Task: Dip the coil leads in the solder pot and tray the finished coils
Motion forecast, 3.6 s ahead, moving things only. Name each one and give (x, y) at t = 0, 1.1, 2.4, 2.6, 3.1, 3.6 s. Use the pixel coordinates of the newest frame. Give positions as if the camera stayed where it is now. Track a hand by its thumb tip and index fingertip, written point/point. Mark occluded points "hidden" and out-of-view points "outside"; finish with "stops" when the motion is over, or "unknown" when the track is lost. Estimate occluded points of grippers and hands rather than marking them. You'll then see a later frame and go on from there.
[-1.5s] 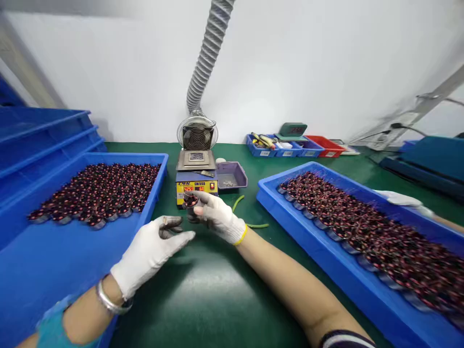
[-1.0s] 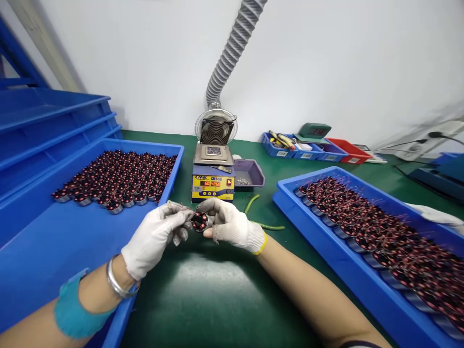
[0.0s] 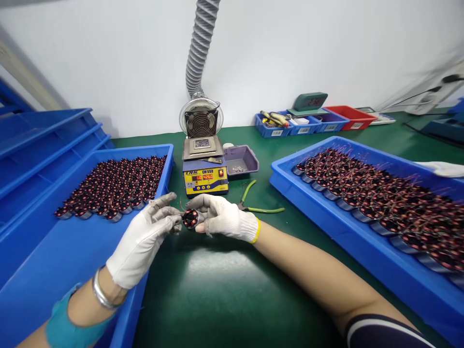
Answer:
copper-wound black coil: (190, 218) (194, 220) (196, 221) (195, 221) (191, 229) (189, 232)
left hand: (182, 213)/(174, 194) (185, 223)/(173, 192) (180, 224)/(174, 224) (172, 213)/(170, 213) (183, 218)/(182, 214) (179, 219)/(172, 235)
right hand: (197, 232)/(190, 208) (201, 234)/(190, 208) (206, 233)/(195, 208) (203, 235)/(194, 209) (200, 245)/(189, 218) (198, 246)/(188, 219)

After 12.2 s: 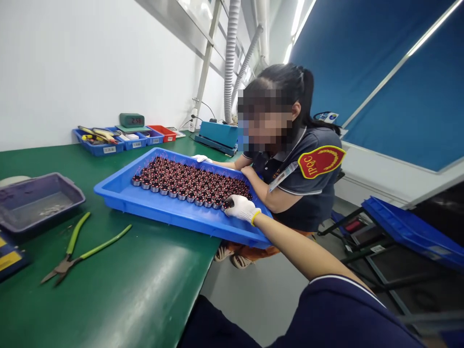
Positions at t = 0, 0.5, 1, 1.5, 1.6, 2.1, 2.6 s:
right hand: (227, 210)/(227, 203) (208, 221)/(206, 212) outside outside outside unknown

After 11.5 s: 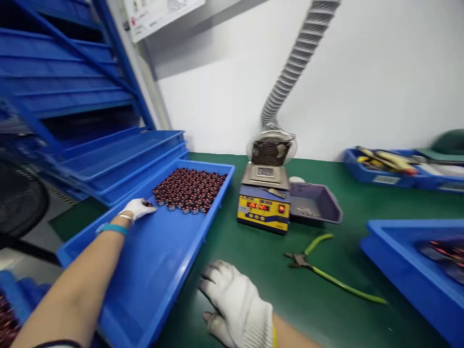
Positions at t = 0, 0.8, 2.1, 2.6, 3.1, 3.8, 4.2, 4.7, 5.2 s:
copper-wound black coil: (147, 204) (147, 203) hidden hidden (244, 252) (248, 264) (269, 230) (266, 146) (264, 150)
right hand: (202, 319)/(198, 285) (210, 308)/(205, 279) unknown

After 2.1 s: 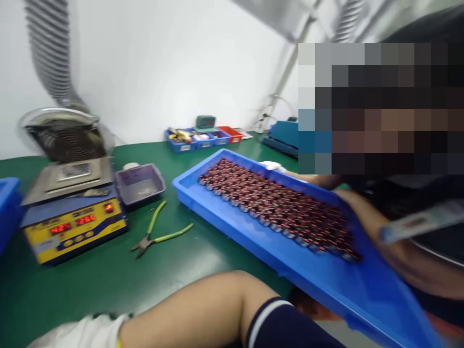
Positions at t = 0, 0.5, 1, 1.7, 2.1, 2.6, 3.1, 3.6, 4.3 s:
copper-wound black coil: hidden hidden outside outside (11, 281) (26, 133) (39, 140) (51, 140) (46, 134)

